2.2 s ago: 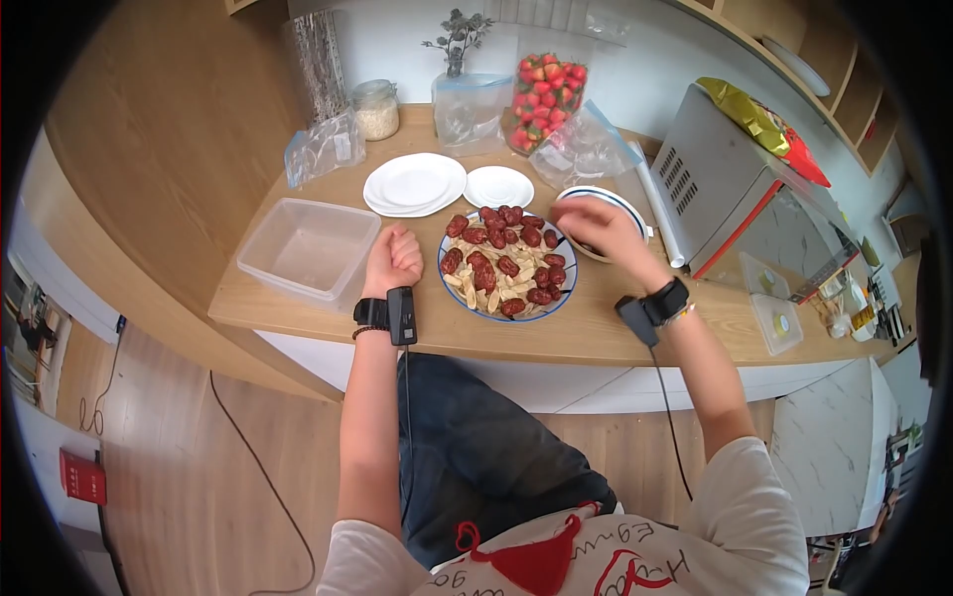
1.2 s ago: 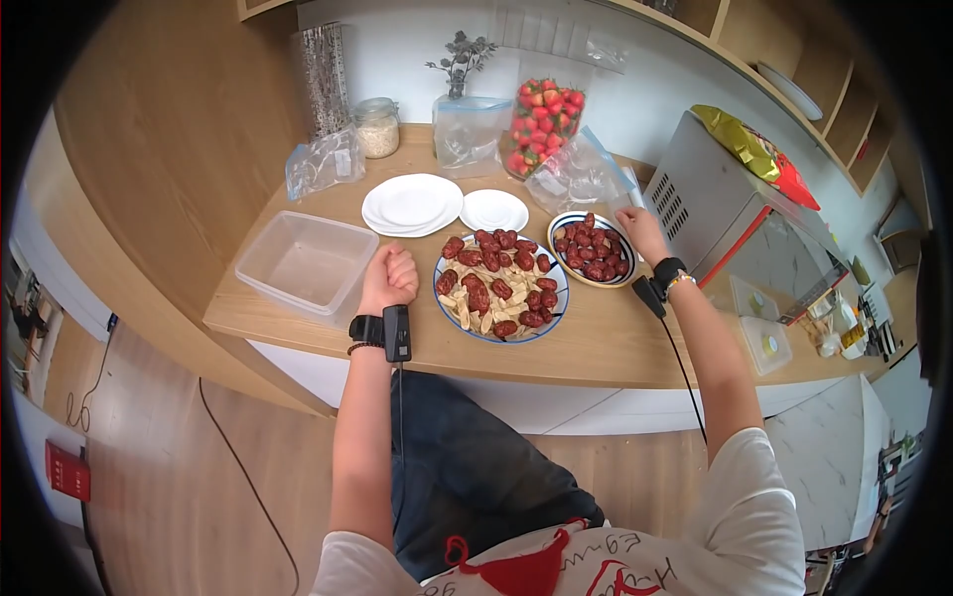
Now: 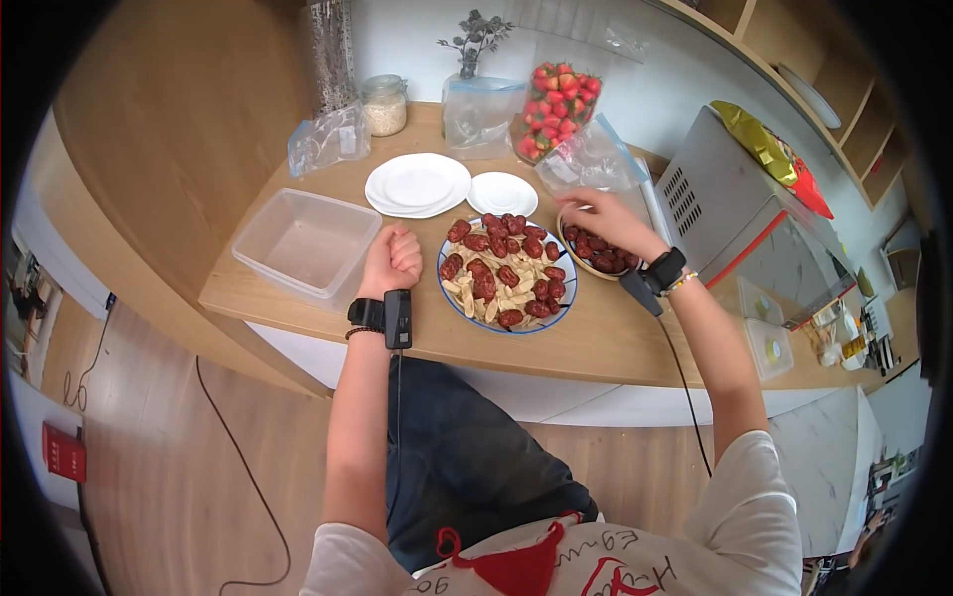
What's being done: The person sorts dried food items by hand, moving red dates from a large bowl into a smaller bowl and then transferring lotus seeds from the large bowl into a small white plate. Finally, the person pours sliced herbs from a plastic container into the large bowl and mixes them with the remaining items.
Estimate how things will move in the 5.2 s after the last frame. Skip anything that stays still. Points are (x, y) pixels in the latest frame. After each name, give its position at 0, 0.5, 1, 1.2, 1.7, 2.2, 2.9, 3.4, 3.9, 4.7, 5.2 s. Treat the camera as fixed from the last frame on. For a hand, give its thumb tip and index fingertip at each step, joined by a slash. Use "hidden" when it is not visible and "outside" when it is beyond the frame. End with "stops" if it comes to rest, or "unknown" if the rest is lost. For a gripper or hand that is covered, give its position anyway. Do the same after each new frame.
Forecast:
pair of red dates: (468, 237) (468, 237) (465, 237) (468, 231) (604, 208) hidden hidden hidden hidden hidden hidden
small bunch of red dates: (482, 280) (482, 280) (482, 280) (482, 280) (482, 280) (482, 280) (482, 280) (482, 280) (483, 282) (622, 234) (630, 249)
red date: (451, 267) (451, 267) (451, 267) (451, 267) (451, 267) (451, 267) (451, 267) (451, 267) (459, 267) (471, 266) (468, 263)
left hand: (400, 224)/(392, 236) (402, 223)/(394, 235) (407, 222)/(398, 236) (406, 223)/(398, 237) (407, 224)/(398, 235) (409, 222)/(401, 236) (492, 296)/(495, 273) (484, 291)/(488, 277) (491, 269)/(480, 271) (475, 282)/(481, 267) (465, 277)/(476, 263)
right hand: (566, 215)/(558, 201) (458, 253)/(447, 230) (466, 251)/(450, 237) (466, 245)/(454, 232) (596, 216)/(598, 206) (643, 280)/(648, 262) (627, 249)/(611, 246) (542, 258)/(534, 246) (486, 289)/(493, 264) (631, 237)/(638, 234) (632, 261)/(633, 248)

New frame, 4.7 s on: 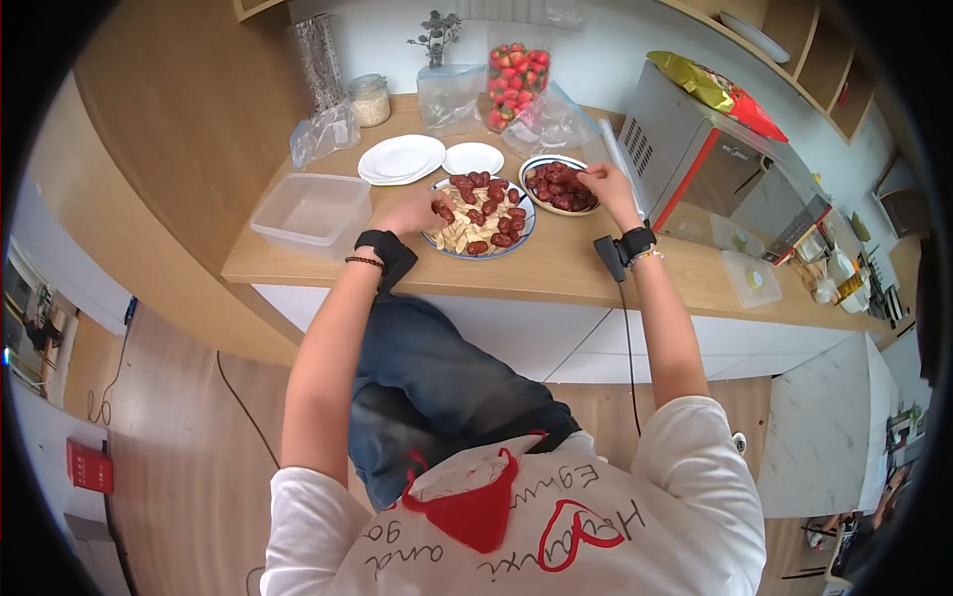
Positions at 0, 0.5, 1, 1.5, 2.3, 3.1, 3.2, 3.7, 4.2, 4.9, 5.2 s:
red date: (442, 212) (439, 208) (437, 187) (527, 177) hidden hidden hidden hidden hidden hidden hidden
small bunch of red dates: hidden hidden hidden hidden (464, 163) (464, 163) (464, 163) (467, 173) (466, 180) (544, 169) (554, 179)
small bunch of red dates: hidden hidden hidden hidden (498, 186) (498, 186) (498, 186) (496, 187) (515, 171) (564, 164) (568, 164)
left hand: (446, 223)/(451, 212) (438, 219)/(445, 208) (441, 200)/(446, 184) (533, 185)/(543, 162) (453, 171)/(459, 152) (459, 176)/(466, 165) (460, 176)/(467, 165) (461, 185)/(467, 171) (460, 191)/(459, 178) (540, 179)/(541, 166) (543, 192)/(551, 177)
right hand: (579, 175)/(588, 173) (583, 194)/(584, 185) (564, 187)/(564, 173) (531, 172)/(523, 169) (565, 163)/(558, 155) (496, 177)/(496, 162) (496, 179)/(497, 164) (503, 196)/(498, 177) (518, 177)/(516, 158) (570, 162)/(557, 149) (573, 163)/(564, 152)

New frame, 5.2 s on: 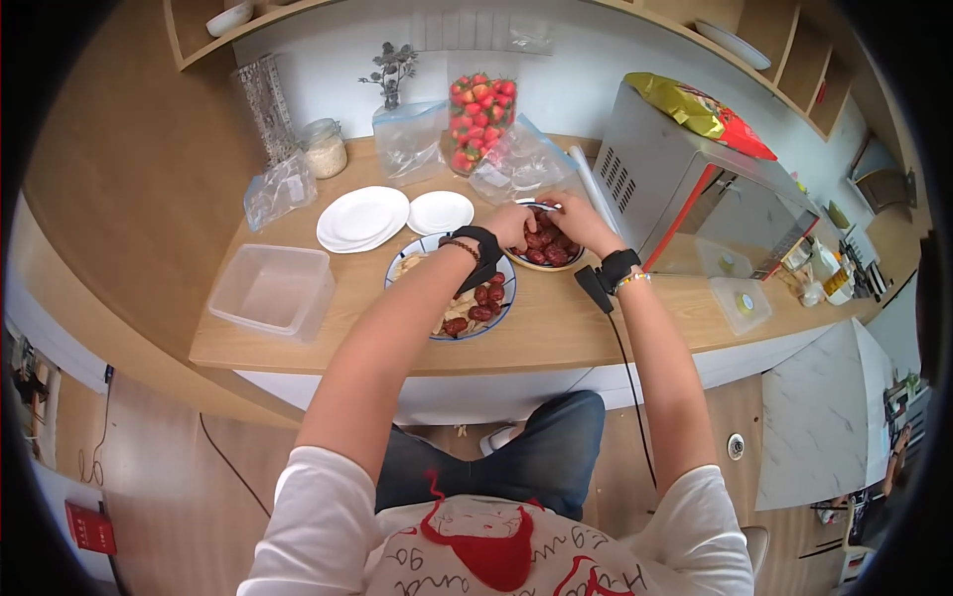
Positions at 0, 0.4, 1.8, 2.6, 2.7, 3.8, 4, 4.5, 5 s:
pair of red dates: (450, 240) (450, 240) (442, 235) (508, 229) (528, 239) hidden hidden hidden hidden
red date: (473, 245) (473, 245) (455, 241) (550, 196) (544, 197) hidden hidden hidden hidden
red date: (448, 266) (448, 266) (448, 266) (448, 266) (448, 266) (448, 266) (454, 263) (449, 239) (520, 209)
red date: (496, 277) (496, 277) (496, 277) (496, 277) (496, 277) (496, 277) (491, 274) (559, 214) (565, 224)
left hand: (521, 247)/(528, 228) (451, 222)/(456, 208) (444, 246)/(445, 238) (501, 235)/(501, 226) (518, 248)/(520, 237) (458, 234)/(462, 226) (451, 271)/(456, 252) (456, 255)/(459, 236) (518, 223)/(517, 208)
right hand: (553, 213)/(541, 200) (507, 239)/(498, 219) (461, 246)/(456, 232) (551, 206)/(554, 195) (545, 206)/(549, 196) (498, 251)/(493, 242) (494, 276)/(486, 262) (549, 223)/(551, 207) (570, 232)/(564, 221)

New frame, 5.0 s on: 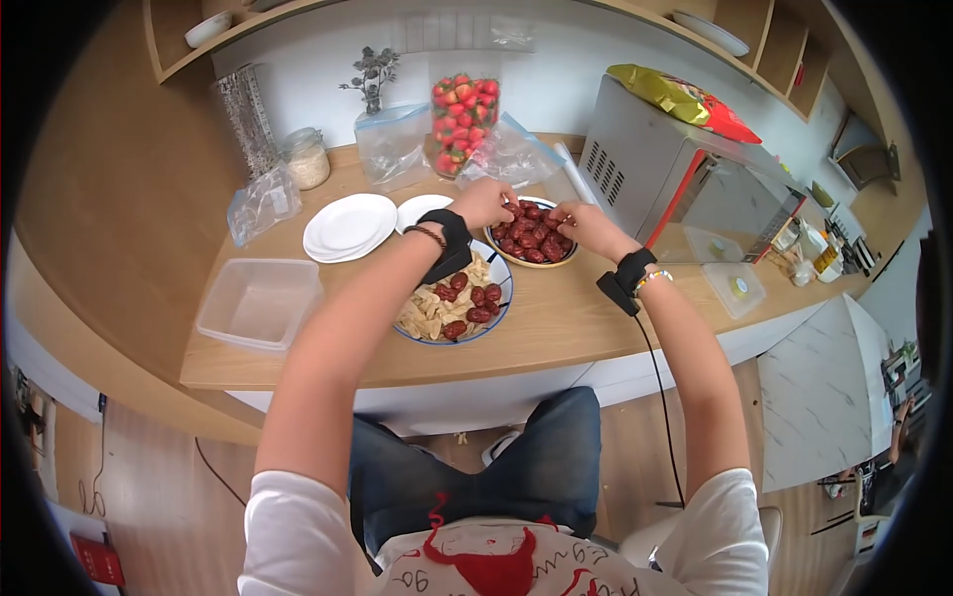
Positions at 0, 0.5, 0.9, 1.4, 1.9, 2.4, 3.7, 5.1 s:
red date: (459, 280) (459, 280) (462, 279) (465, 278) (467, 223) (513, 205) hidden hidden
pair of red dates: (485, 294) (485, 294) (483, 293) (483, 288) (491, 260) (547, 212) hidden hidden
red date: (445, 292) (445, 292) (445, 292) (445, 292) (445, 292) (445, 292) (453, 274) (500, 226)
red date: (478, 314) (478, 314) (478, 314) (478, 314) (478, 314) (478, 314) (498, 253) hidden
red date: (491, 307) (491, 307) (491, 307) (491, 307) (491, 307) (491, 307) (491, 307) (503, 285)
left hand: (509, 221)/(508, 206) (474, 241)/(478, 237) (466, 293)/(460, 274) (463, 294)/(460, 275) (469, 234)/(464, 224) (515, 220)/(507, 203) (451, 277)/(448, 269) (494, 235)/(487, 238)
right hand: (563, 227)/(556, 216) (522, 263)/(517, 250) (483, 307)/(480, 281) (482, 299)/(471, 266) (488, 267)/(498, 253) (541, 214)/(546, 207) (501, 268)/(508, 257) (499, 298)/(498, 285)

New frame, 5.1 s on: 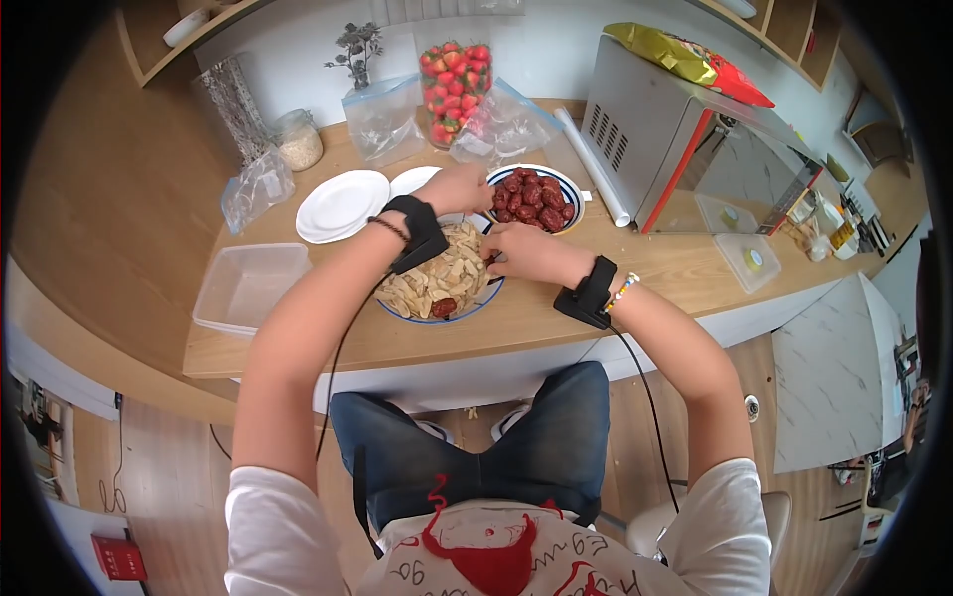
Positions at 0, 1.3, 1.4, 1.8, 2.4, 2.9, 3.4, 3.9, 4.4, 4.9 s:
red date: (491, 259) (557, 187) (556, 184) hidden hidden hidden hidden hidden hidden hidden
red date: (442, 307) (485, 208) (502, 176) hidden hidden hidden hidden hidden hidden hidden
handful of pale herb slices: hidden hidden hidden hidden hidden hidden hidden (426, 258) (438, 217) (451, 226)
left hand: (486, 205)/(479, 209) (479, 223)/(475, 214) (497, 185)/(495, 179) (502, 164)/(502, 156) (335, 195)/(353, 180) (326, 217)/(341, 200) (324, 220)/(339, 203) (326, 220)/(339, 204) stops
right hand: (492, 272)/(492, 259) (563, 190)/(560, 183) (563, 192)/(560, 186) (560, 184)/(553, 172) (417, 266)/(406, 236) (396, 303)/(382, 287) (445, 262)/(439, 239) (409, 278)/(405, 251) (418, 226)/(428, 228) (436, 204)/(430, 214)

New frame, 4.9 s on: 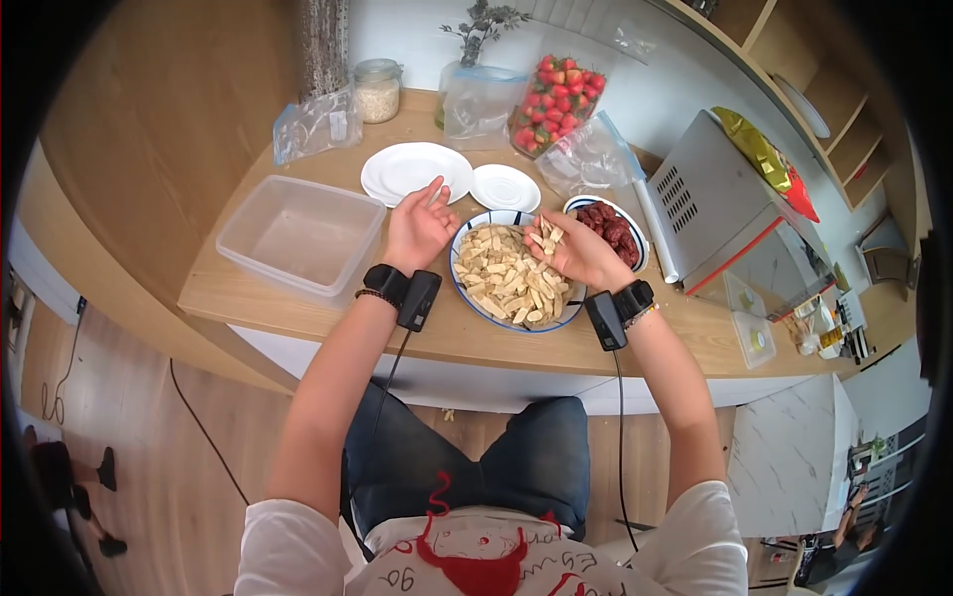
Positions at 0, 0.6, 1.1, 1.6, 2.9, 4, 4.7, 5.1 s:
handful of pale herb slices: (548, 238) (550, 233) (559, 235) (552, 232) (304, 255) stops
handful of pale herb slices: hidden hidden hidden hidden hidden (515, 238) (551, 234) (541, 230)
right hand: (547, 214)/(538, 222) (547, 212)/(529, 223) (550, 214)/(528, 215) (549, 203)/(521, 196) (510, 229)/(508, 205) (516, 235)/(517, 232) (544, 208)/(535, 219) (545, 197)/(536, 208)

